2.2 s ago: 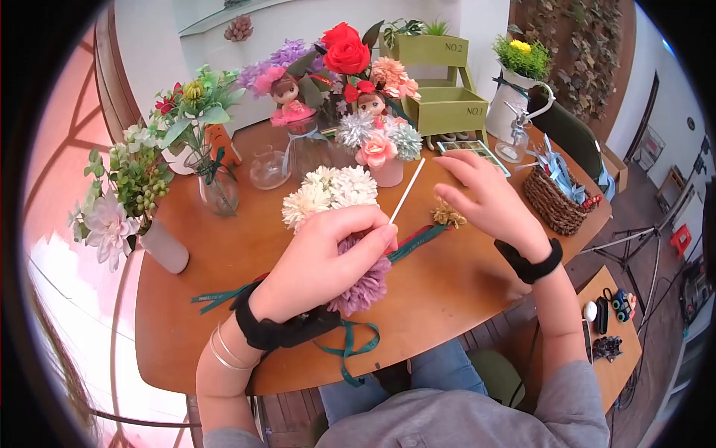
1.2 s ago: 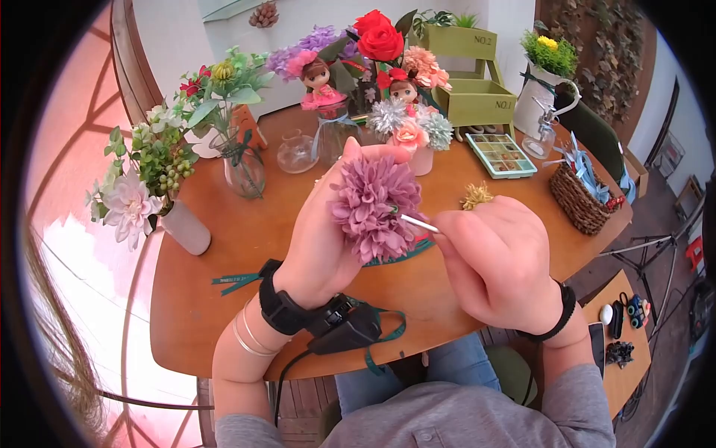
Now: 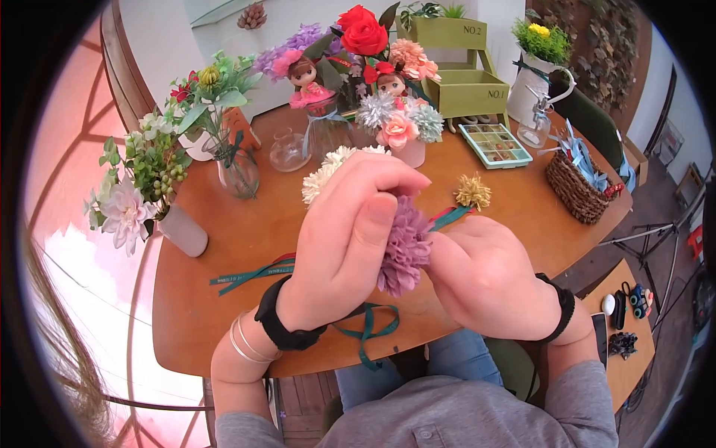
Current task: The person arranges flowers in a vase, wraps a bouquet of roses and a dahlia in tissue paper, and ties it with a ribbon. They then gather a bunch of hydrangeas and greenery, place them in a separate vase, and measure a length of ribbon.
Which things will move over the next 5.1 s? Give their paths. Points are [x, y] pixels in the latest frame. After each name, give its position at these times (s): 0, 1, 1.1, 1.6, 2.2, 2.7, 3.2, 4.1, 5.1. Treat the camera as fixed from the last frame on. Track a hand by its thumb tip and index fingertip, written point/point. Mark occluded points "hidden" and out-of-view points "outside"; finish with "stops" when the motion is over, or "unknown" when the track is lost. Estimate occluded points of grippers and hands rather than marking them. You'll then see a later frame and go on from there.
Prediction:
mauve pompom flower: [403, 246] [290, 139] [295, 125] [357, 160] [360, 169] [351, 169] [375, 125] [453, 28] [445, 41]
small vase of pink and cream pompom flowers: [333, 170] [333, 170] [333, 170] [333, 170] [333, 170] [358, 206] [377, 162] [453, 45] [449, 56]
left hand: [392, 194]/[413, 183] [293, 137]/[286, 104] [297, 104]/[281, 82] [368, 164]/[346, 141] [334, 185]/[345, 164] [271, 201]/[277, 175] [249, 221]/[256, 204] [267, 232]/[277, 218] [271, 233]/[281, 220]
right hand: [439, 272]/[440, 263] [458, 183]/[432, 153] [482, 159]/[448, 144] [488, 161]/[458, 170] [420, 197]/[411, 171] [374, 242]/[347, 205] [381, 207]/[362, 157] [446, 65]/[454, 49] [437, 75]/[450, 60]

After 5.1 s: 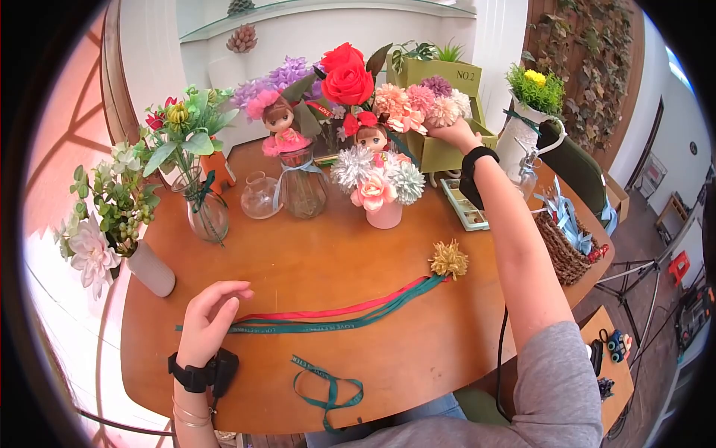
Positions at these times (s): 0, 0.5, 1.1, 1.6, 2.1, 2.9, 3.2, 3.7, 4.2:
mauve pompom flower: [436, 87] [436, 92] [431, 94] [437, 103] stops
right hand: [424, 125]/[438, 108] [440, 129]/[453, 118] [430, 133]/[437, 124] [446, 145]/[460, 136] [473, 133]/[466, 121] [438, 135]/[429, 129] [394, 146]/[400, 140] [360, 145]/[377, 138] [377, 139]/[391, 124]

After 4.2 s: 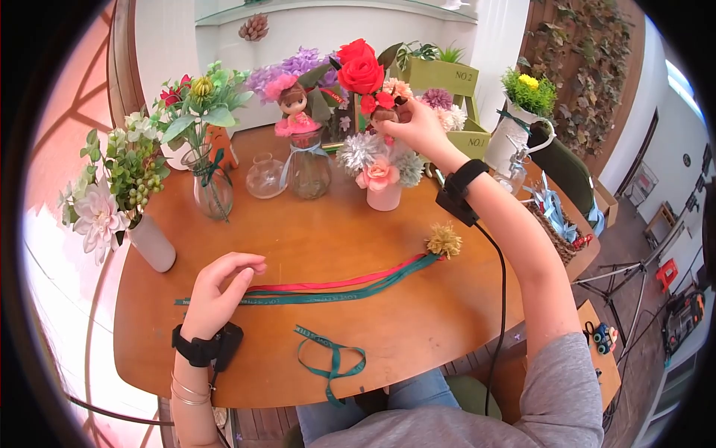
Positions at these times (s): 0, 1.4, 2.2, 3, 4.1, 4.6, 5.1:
doll with red bow and white dress: [385, 119] [332, 139] [383, 122] [318, 246] [339, 251] stops
pink vase of peach roses and pale blue flowers: [381, 169] [381, 169] [381, 169] [381, 169] [384, 174] [380, 198] [382, 206]
violet pompom flower: hidden hidden [364, 143] [364, 143] [372, 144] [369, 156] [362, 163]
right hand: [383, 126]/[396, 114] [339, 146]/[341, 135] [380, 137]/[384, 104] [291, 229]/[305, 219] [408, 144]/[401, 153] [404, 170]/[390, 179] [400, 168]/[386, 184]

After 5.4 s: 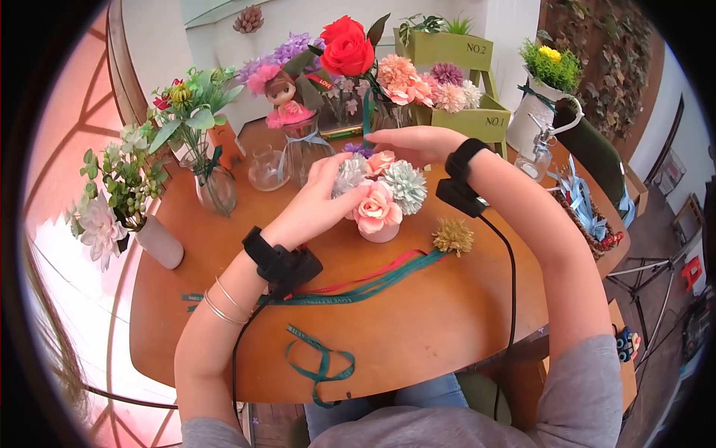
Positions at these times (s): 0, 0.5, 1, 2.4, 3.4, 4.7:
pink vase of peach roses and pale blue flowers: [379, 197] [372, 197] [373, 200] [376, 201] [379, 195] [520, 107]
violet pompom flower: [358, 149] [340, 145] [370, 141] [373, 168] [368, 159] [515, 69]
left hand: [364, 189]/[349, 156] [351, 197]/[347, 158] [340, 193]/[338, 154] [308, 198]/[309, 188] [390, 230]/[378, 198] [516, 140]/[496, 118]
right hand: [365, 136]/[368, 161] [348, 145]/[339, 143] [380, 147]/[380, 129] [439, 186]/[421, 160] [445, 223]/[433, 196] [522, 130]/[531, 110]

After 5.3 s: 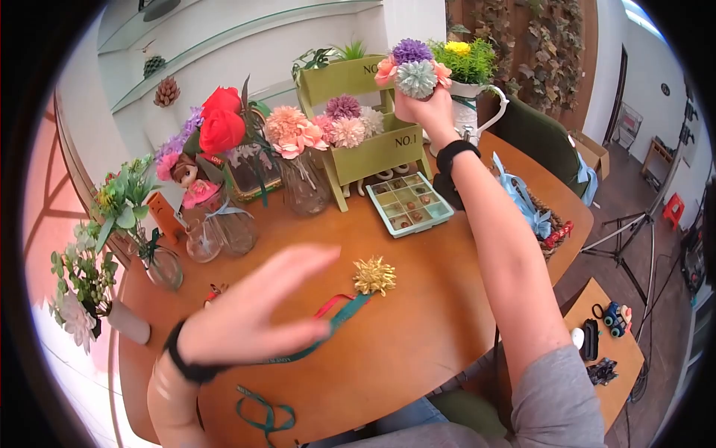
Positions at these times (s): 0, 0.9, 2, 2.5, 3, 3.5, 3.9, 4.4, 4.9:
pink vase of peach roses and pale blue flowers: [414, 82] [394, 101] [397, 114] [376, 106] [375, 107] [392, 118] stops
violet pompom flower: [412, 53] [389, 77] [392, 93] [383, 95] stops
left hand: [322, 338]/[335, 255] [215, 420]/[204, 355] [222, 422]/[214, 357] [225, 427]/[220, 367] [231, 432]/[230, 377] [207, 376]/[203, 341] [191, 334]/[187, 315] [205, 343]/[199, 319] [200, 339]/[199, 320]
right hand: [400, 87]/[417, 76] [386, 115]/[403, 96] [397, 129]/[408, 115] [383, 103]/[381, 84] [386, 120]/[375, 100] [355, 228]/[338, 216] [314, 292]/[331, 290] [323, 310]/[329, 306] [322, 324]/[326, 319]

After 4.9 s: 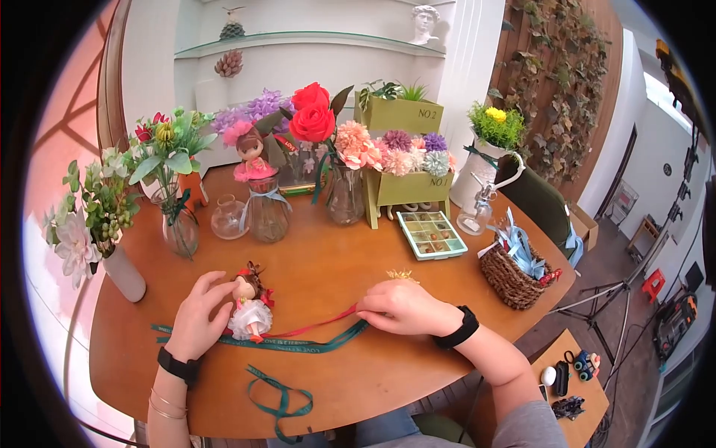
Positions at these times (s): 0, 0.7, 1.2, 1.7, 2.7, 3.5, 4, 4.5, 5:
peach pompom flower: [352, 138] [352, 138] [352, 138] [359, 115] [439, 100] [416, 123] [418, 134] [419, 141] [419, 142]
left hand: [228, 309]/[234, 289] [231, 308]/[239, 294] [234, 312]/[244, 294] stops
right hand: [365, 314]/[367, 311] [370, 262]/[367, 260] [360, 124]/[366, 119] [368, 100]/[367, 98] [450, 89]/[452, 91] [426, 110]/[426, 112] [425, 122]/[421, 121] [428, 132]/[421, 130] [436, 138]/[423, 134]

